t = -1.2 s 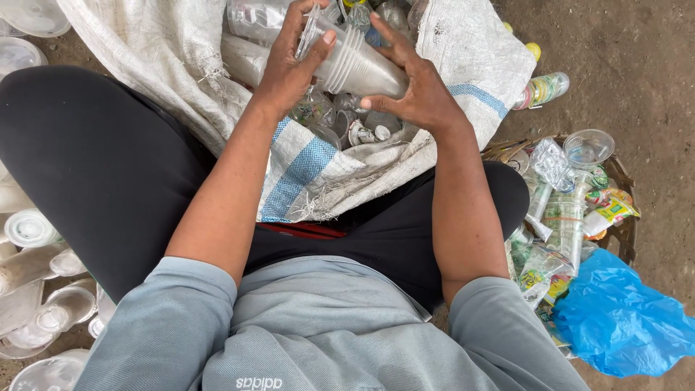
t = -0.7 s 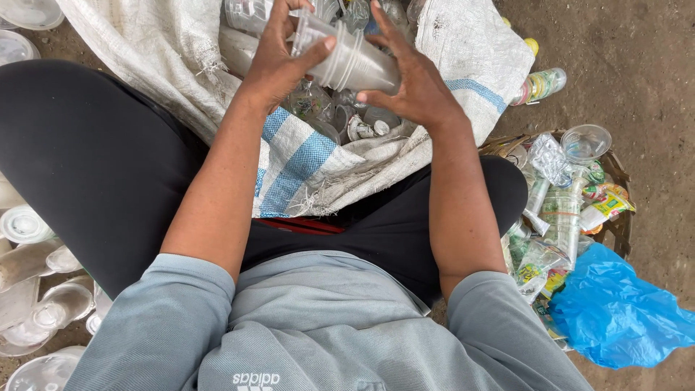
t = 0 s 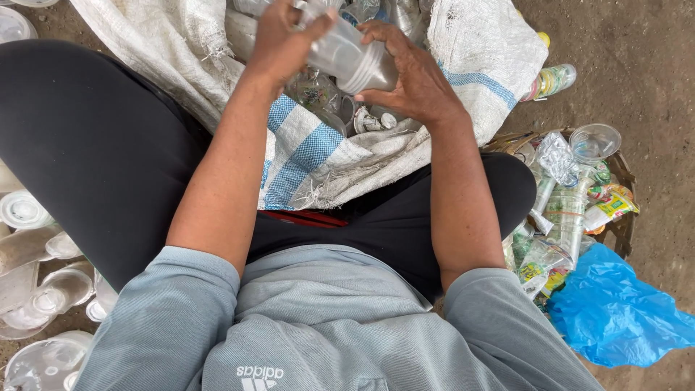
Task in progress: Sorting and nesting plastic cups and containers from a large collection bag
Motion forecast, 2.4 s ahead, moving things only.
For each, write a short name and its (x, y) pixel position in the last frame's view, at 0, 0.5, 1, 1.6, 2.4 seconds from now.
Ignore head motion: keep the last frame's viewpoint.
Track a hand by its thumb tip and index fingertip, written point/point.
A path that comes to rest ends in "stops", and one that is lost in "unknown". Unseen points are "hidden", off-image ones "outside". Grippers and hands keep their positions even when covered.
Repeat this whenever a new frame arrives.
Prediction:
short stack of clear ribbed cups: (371, 71) (415, 61) (396, 93) (391, 92) (382, 91)
nested translucent plastic cups: (330, 43) (327, 59) (332, 48) (339, 33) (284, 20)
clear plastic cup: hidden hidden hidden (358, 72) (417, 48)
left hand: (327, 19)/outside (349, 61)/(329, 16) unknown
right hand: (361, 102)/(370, 40) (399, 74)/(437, 29) (394, 102)/(410, 77) (332, 85)/(369, 3) (393, 31)/(434, 10)

